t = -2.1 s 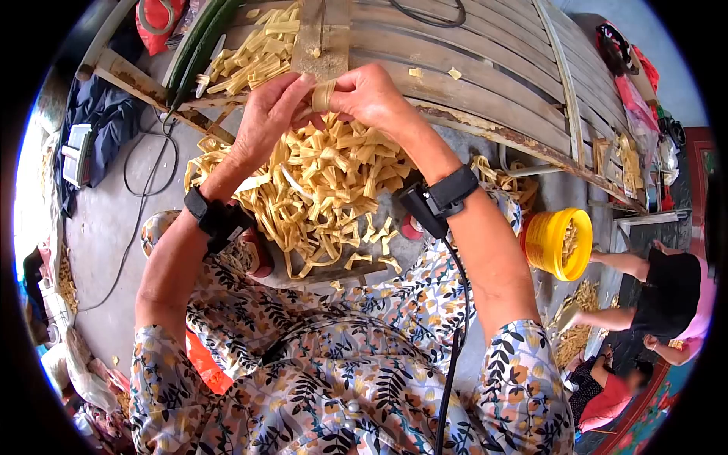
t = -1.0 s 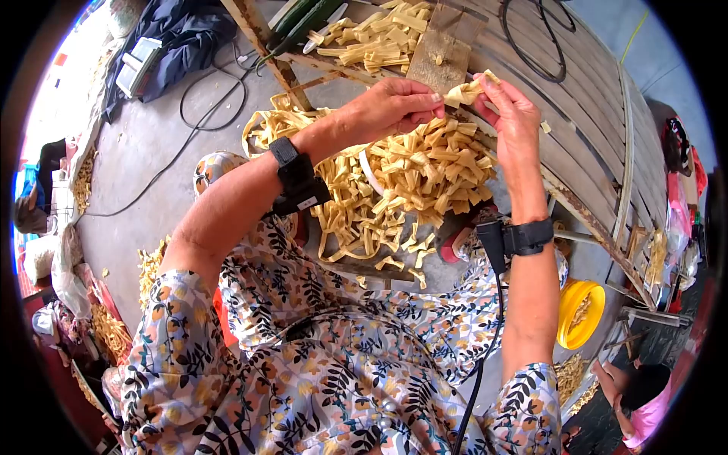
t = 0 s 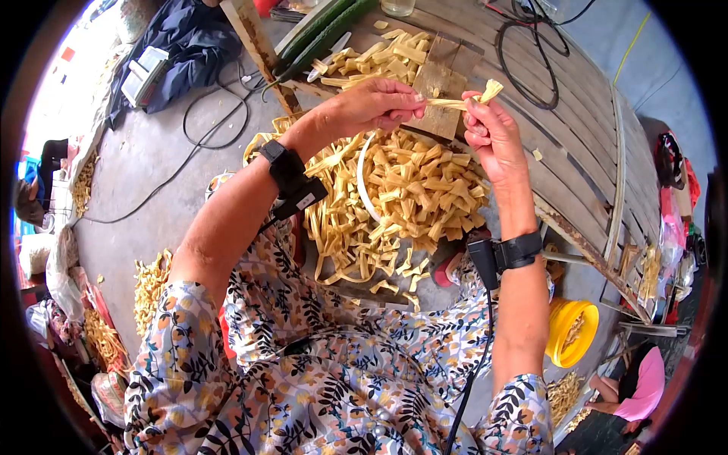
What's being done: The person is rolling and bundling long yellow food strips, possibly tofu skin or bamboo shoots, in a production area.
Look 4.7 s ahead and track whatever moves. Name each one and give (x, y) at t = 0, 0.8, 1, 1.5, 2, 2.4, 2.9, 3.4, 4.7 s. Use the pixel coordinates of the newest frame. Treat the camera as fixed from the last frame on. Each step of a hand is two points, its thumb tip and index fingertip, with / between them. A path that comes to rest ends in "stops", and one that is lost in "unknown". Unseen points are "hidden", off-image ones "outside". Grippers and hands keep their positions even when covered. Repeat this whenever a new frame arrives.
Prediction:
long yellow tofu skin strip: (448, 104) (456, 63) (440, 66) (433, 110) (443, 159) (465, 131) (443, 146) (445, 142) (447, 116)
left hand: (425, 97)/(421, 117) (431, 59)/(427, 65) (422, 64)/(418, 68) (426, 115)/(431, 108) (422, 156)/(422, 149) (422, 125)/(428, 135) (445, 150)/(454, 158) (443, 137)/(432, 139) (422, 113)/(418, 128)
right hand: (472, 104)/(467, 97) (480, 65)/(478, 67) (469, 75)/(469, 78) (473, 127)/(469, 126) (445, 152)/(443, 156) (451, 158)/(426, 131) (439, 152)/(442, 131) (435, 143)/(435, 136) (477, 105)/(465, 108)

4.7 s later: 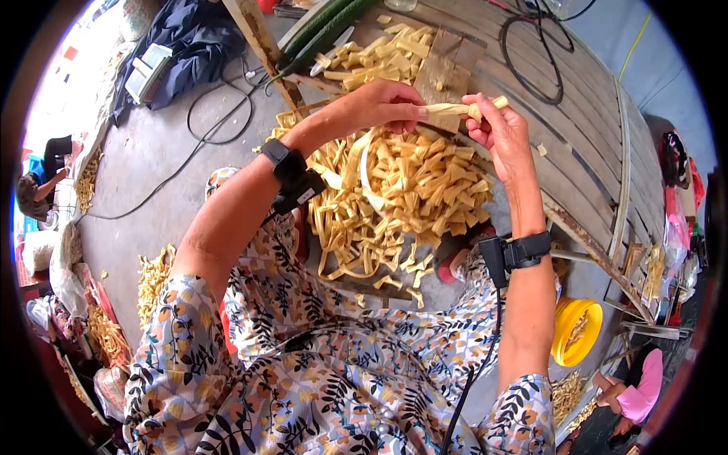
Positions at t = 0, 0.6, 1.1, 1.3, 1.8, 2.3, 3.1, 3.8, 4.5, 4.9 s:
long yellow tofu skin strip: (450, 109) (452, 59) (452, 120) (456, 140) (445, 159) (469, 142) (448, 129) (460, 126) (457, 127) (448, 123)
left hand: (425, 105)/(422, 120) (428, 55)/(423, 64) (439, 116)/(440, 119) (448, 150)/(452, 142) (418, 125)/(430, 123) (455, 139)/(462, 166) (445, 129)/(438, 125) (438, 129)/(441, 146) (432, 127)/(431, 144) (431, 123)/(429, 141)
right hand: (481, 98)/(469, 101) (484, 63)/(475, 65) (485, 109)/(479, 113) (453, 129)/(444, 137) (432, 182)/(417, 174) (446, 152)/(438, 120) (440, 132)/(440, 132) (492, 115)/(489, 110) (467, 113)/(461, 115) (464, 117)/(462, 115)

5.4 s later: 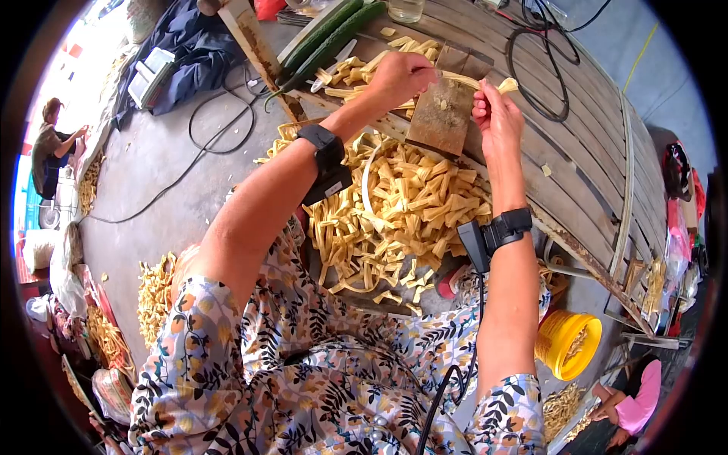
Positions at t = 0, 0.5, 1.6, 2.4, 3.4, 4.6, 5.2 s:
long yellow tofu skin strip: (457, 78) (438, 88) (451, 168) (442, 160) (469, 145) (428, 78) (470, 170)
left hand: (438, 75)/(434, 80) (427, 96)/(426, 94) (436, 165)/(448, 184) (442, 147)/(440, 150) (444, 152)/(445, 172) (422, 75)/(418, 82) (457, 176)/(455, 162)
right hand: (486, 82)/(483, 88) (477, 124)/(478, 130) (439, 174)/(428, 157) (438, 159)/(441, 160) (455, 149)/(453, 144) (487, 96)/(485, 103) (473, 145)/(467, 152)

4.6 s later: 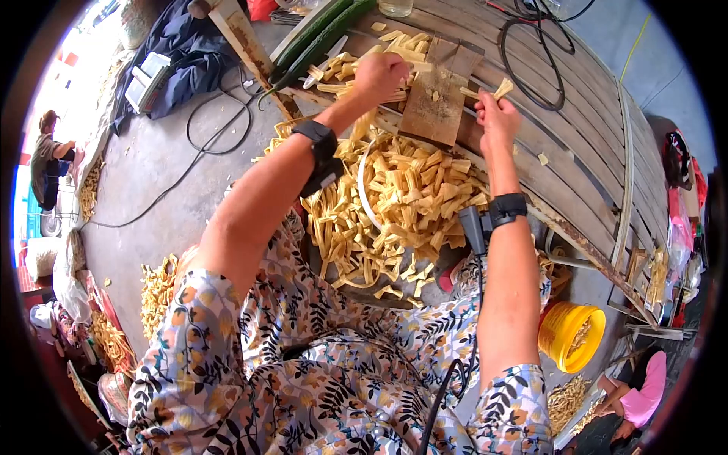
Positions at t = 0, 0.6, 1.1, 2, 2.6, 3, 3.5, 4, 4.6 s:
long yellow tofu skin strip: (419, 71) (462, 159) (437, 175) (439, 154) (441, 138) (459, 134) (452, 139) (448, 134) (455, 131)
left hand: (412, 67)/(409, 75) (449, 165)/(447, 152) (409, 139)/(420, 134) (448, 155)/(458, 168) (444, 141)/(434, 125) (437, 135)/(444, 143) (425, 141)/(433, 159) (423, 135)/(426, 155) (424, 133)/(423, 155)
right hand: (479, 86)/(477, 93) (465, 134)/(460, 141) (455, 182)/(447, 179) (440, 151)/(445, 139) (434, 140)/(434, 140) (483, 120)/(483, 122) (471, 127)/(471, 124) (464, 130)/(462, 126) (492, 114)/(482, 120)

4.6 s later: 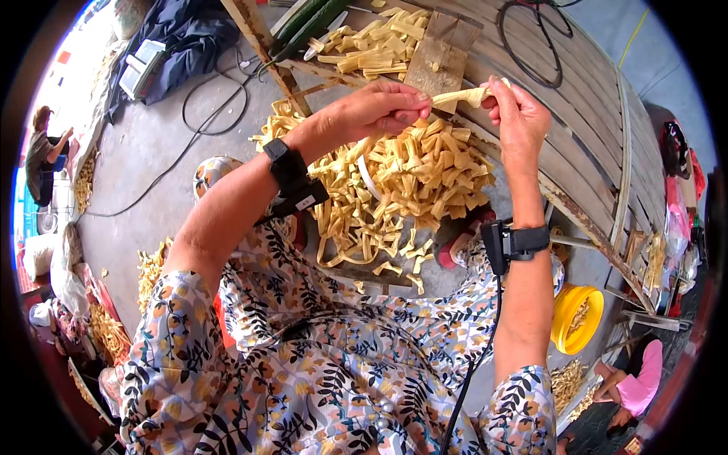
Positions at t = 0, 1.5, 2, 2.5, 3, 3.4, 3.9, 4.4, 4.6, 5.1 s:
long yellow tofu skin strip: (457, 97) (432, 64) (455, 110) (457, 134) (437, 115) (449, 144) (437, 126) (445, 113) (443, 100) (454, 105)
left hand: (426, 97)/(425, 119) (428, 67)/(429, 78) (437, 119)/(441, 114) (448, 141)/(451, 130) (414, 112)/(423, 94) (425, 106)/(422, 103) (440, 124)/(455, 149) (442, 104)/(440, 118) (439, 108)/(432, 115) (427, 109)/(426, 130)
right hand: (495, 81)/(484, 87) (479, 98)/(478, 108) (474, 112)/(469, 103) (453, 120)/(448, 130) (475, 143)/(469, 142) (443, 159)/(427, 154) (429, 126)/(424, 109) (436, 112)/(438, 113) (444, 112)/(446, 106) (487, 97)/(485, 92)

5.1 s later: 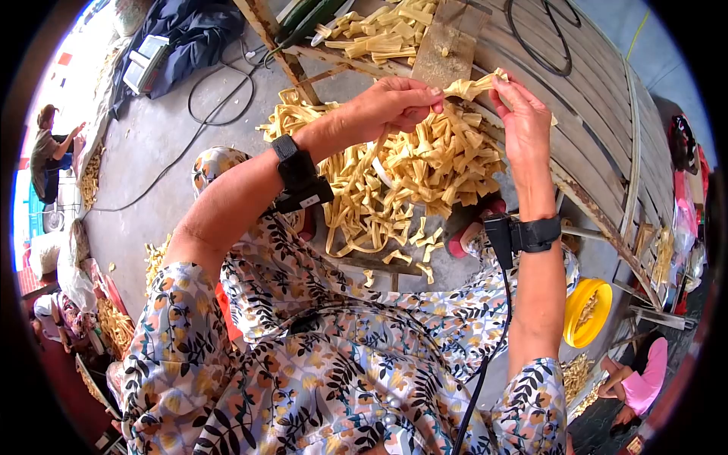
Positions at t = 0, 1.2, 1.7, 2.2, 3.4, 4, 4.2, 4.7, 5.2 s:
long yellow tofu skin strip: (466, 89) (461, 27) (441, 25) (457, 71) (453, 105) (452, 97) (453, 85) (467, 88) (467, 86)
left hand: (438, 92)/(438, 113) (430, 20)/(427, 26) (424, 20)/(419, 22) (435, 72)/(439, 73) (454, 104)/(467, 127) (455, 98)/(442, 87) (446, 75)/(445, 85) (445, 90)/(449, 111) (442, 93)/(441, 113)
right hand: (500, 80)/(497, 76) (491, 31)/(489, 38) (485, 37)/(484, 43) (501, 83)/(499, 94) (439, 106)/(436, 90) (448, 103)/(449, 105) (461, 85)/(460, 82) (493, 78)/(488, 76) (469, 84)/(463, 84)

